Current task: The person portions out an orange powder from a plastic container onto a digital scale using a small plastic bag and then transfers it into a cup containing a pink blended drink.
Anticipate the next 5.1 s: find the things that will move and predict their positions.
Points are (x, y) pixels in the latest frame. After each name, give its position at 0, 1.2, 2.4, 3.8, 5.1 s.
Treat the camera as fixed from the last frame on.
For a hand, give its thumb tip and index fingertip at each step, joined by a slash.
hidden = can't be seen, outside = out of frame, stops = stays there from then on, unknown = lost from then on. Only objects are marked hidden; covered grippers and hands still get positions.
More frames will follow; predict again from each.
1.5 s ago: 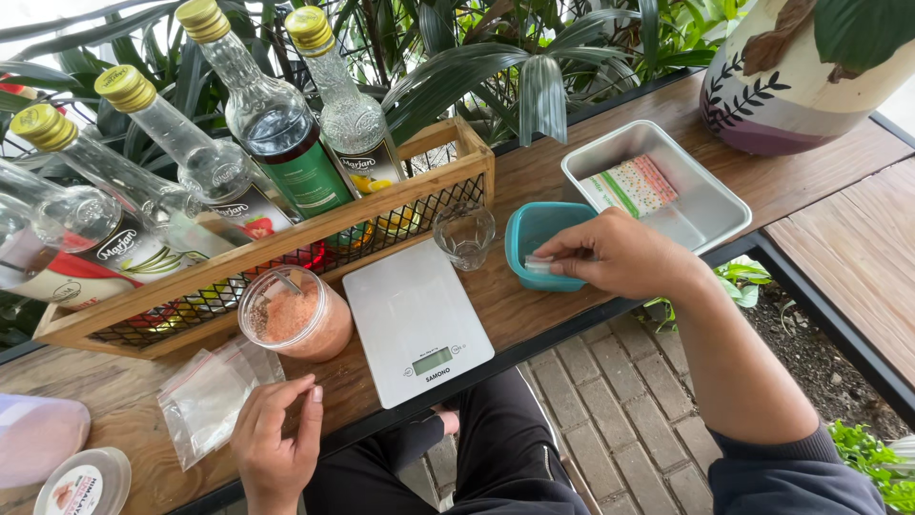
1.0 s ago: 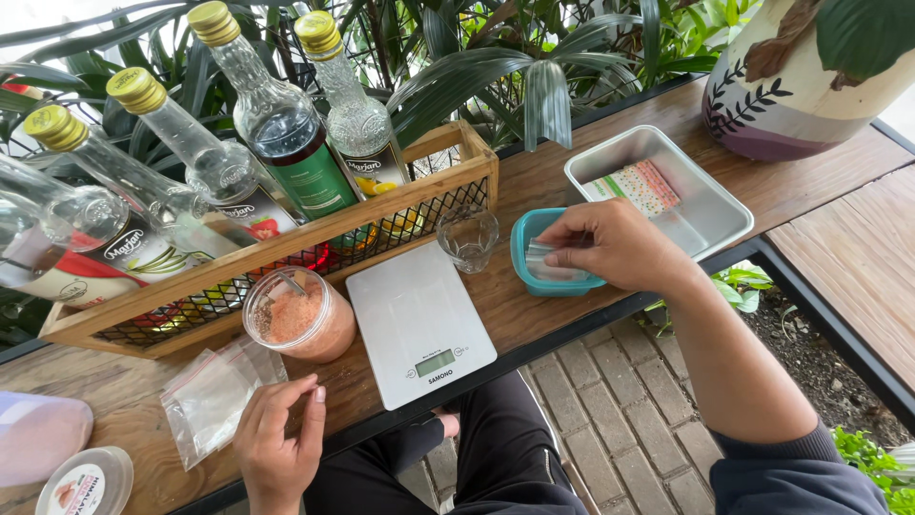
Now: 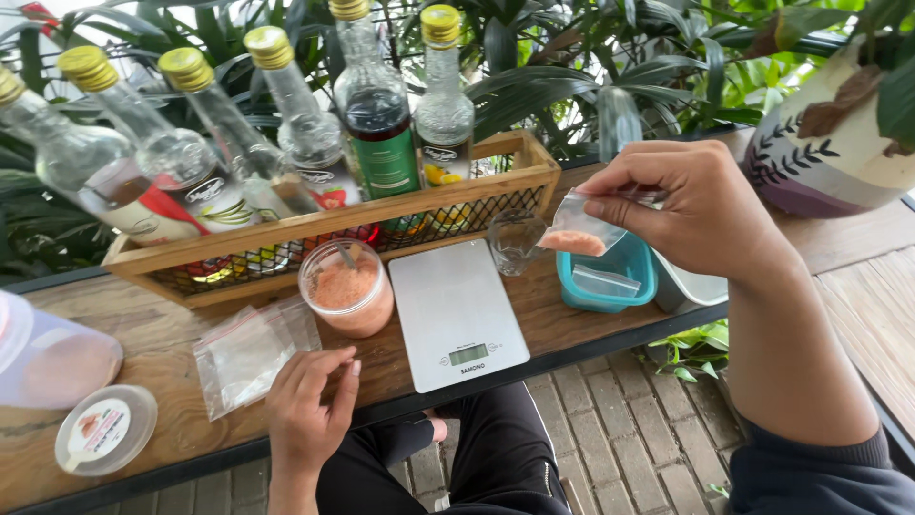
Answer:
small zip bag of orange powder: (580, 227) (429, 320) (437, 305) (427, 304) (427, 304)
right hand: (585, 205)/(580, 199) (418, 301)/(415, 300) (427, 283)/(420, 272) (490, 316)/(492, 312) (470, 304)/(461, 288)

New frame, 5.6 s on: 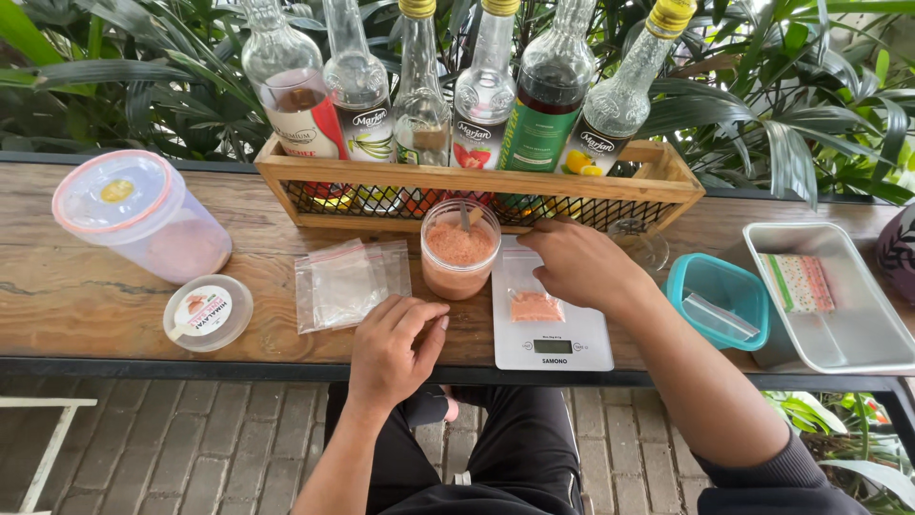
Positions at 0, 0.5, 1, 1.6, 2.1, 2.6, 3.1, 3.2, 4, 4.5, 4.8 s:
small zip bag of orange powder: (532, 290) (530, 291) (507, 292) (466, 310) (461, 324) (464, 311) (466, 312) (461, 309) (482, 284) (513, 220) (496, 215)
left hand: (445, 314)/(446, 313) (443, 315)/(446, 314) (478, 326)/(470, 295) (483, 311)/(472, 306) (477, 322)/(461, 310) (506, 328)/(446, 263) (491, 309)/(476, 269) (491, 314)/(475, 272) (495, 292)/(490, 267) (390, 288)/(353, 248) (351, 286)/(320, 257)
right hand: (538, 275)/(530, 250) (540, 262)/(542, 262) (521, 295)/(521, 297) (469, 325)/(471, 293) (468, 339)/(466, 334) (465, 315)/(455, 294) (464, 349)/(460, 328) (465, 361)/(466, 325) (525, 318)/(501, 283) (541, 212)/(530, 211) (514, 198)/(512, 199)

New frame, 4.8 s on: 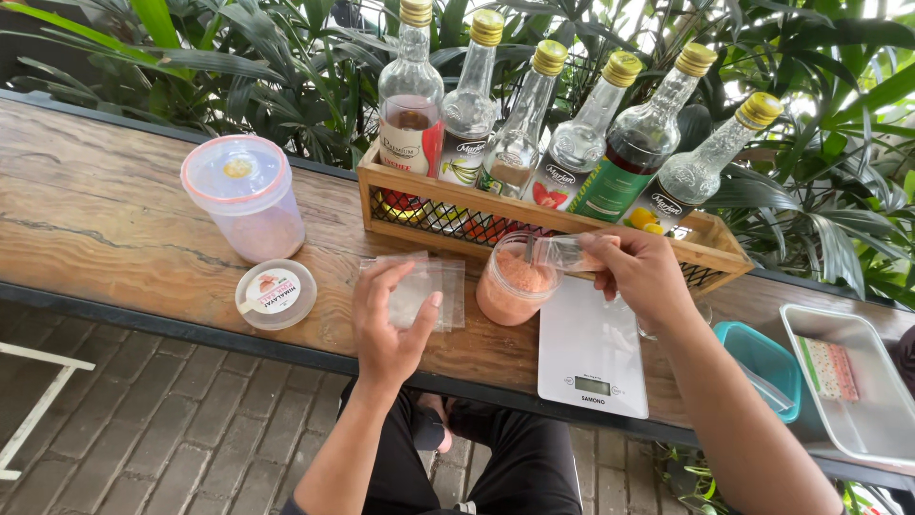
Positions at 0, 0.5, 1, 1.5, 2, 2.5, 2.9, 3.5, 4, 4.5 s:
small zip bag of orange powder: (566, 253) (559, 254) (556, 246) (549, 251) (546, 250) (546, 253) (549, 251) (549, 249) (557, 248) (556, 254)
right hand: (588, 241)/(583, 242) (570, 232)/(576, 247) (567, 223)/(574, 234) (556, 225)/(568, 235) (549, 225)/(562, 234) (552, 231)/(563, 235) (552, 233)/(561, 229) (551, 232)/(555, 224) (560, 235)/(564, 224) (568, 242)/(574, 229)

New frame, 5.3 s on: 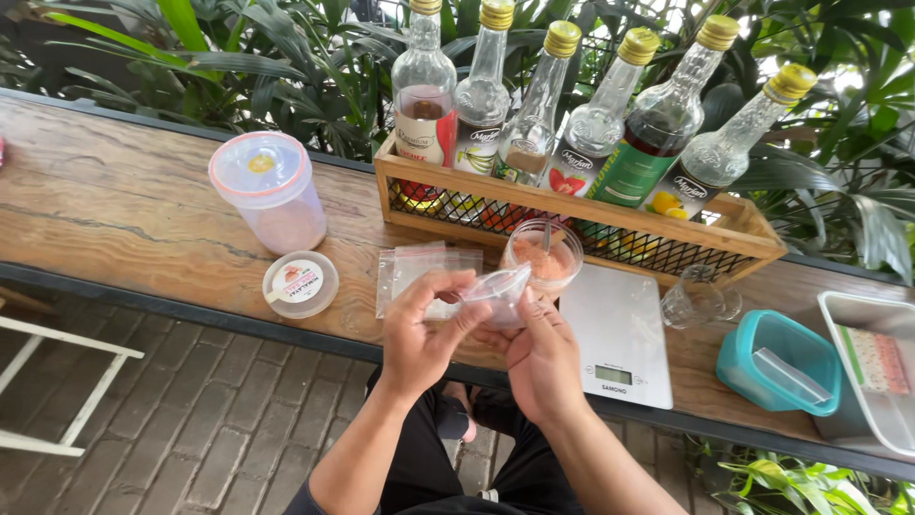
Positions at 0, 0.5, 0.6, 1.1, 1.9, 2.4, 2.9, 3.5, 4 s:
small zip bag of orange powder: (497, 295) (442, 288) (440, 283) (435, 279) (437, 274) (444, 279) (435, 282) stops
left hand: (491, 307)/(469, 273) (425, 270)/(422, 266) (422, 262)/(419, 259) (425, 258)/(417, 244) (439, 280)/(432, 273) (427, 281)/(426, 274) (445, 288)/(442, 293) (560, 344)/(553, 345) (577, 351)/(569, 353)
right hand: (528, 292)/(511, 300) (460, 317)/(474, 310) (460, 313)/(477, 302) (415, 328)/(434, 311) (417, 340)/(433, 310) (428, 341)/(439, 319) (470, 390)/(468, 380) (773, 352)/(786, 336) (826, 371)/(813, 356)

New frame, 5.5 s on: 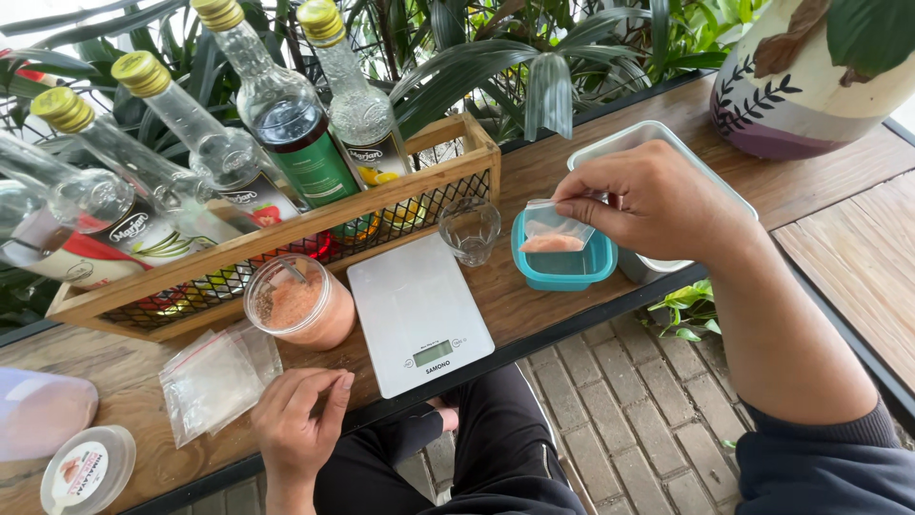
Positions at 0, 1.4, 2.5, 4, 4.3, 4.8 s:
small zip bag of orange powder: (555, 229) (386, 266) (372, 320) (380, 305) stops
left hand: (347, 374)/(342, 380) (332, 378)/(324, 387) (315, 382)/(317, 387) (324, 384)/(324, 389) stops
right hand: (562, 208)/(564, 208) (383, 244)/(384, 246) (366, 302)/(361, 302) (415, 302)/(402, 294) (462, 314)/(460, 314) (458, 311)/(461, 316)

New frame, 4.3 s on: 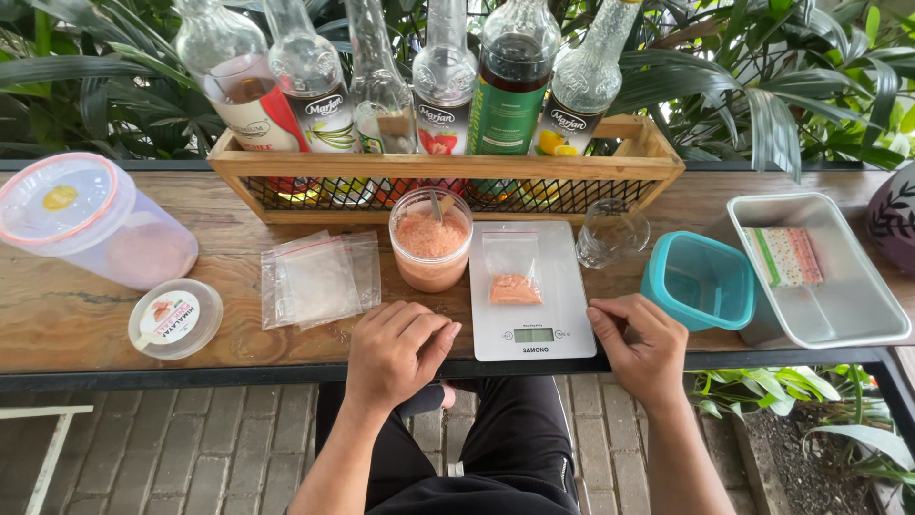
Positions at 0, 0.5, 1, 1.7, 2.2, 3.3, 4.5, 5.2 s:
small zip bag of orange powder: (512, 269) (512, 269) (512, 269) (510, 268) (512, 265) (526, 234) (465, 294) (460, 300)
left hand: (452, 324)/(444, 328) (455, 321)/(447, 326) (454, 321)/(447, 327) (450, 319)/(443, 325) (448, 319)/(441, 326) (448, 320)/(440, 329) (457, 281)/(458, 282) (472, 298)/(466, 298)
right hand: (590, 307)/(590, 307) (586, 304)/(587, 309) (592, 298)/(593, 302) (522, 245)/(518, 234) (517, 248)/(515, 233) (547, 227)/(553, 229) (476, 307)/(478, 261) (467, 307)/(467, 293)

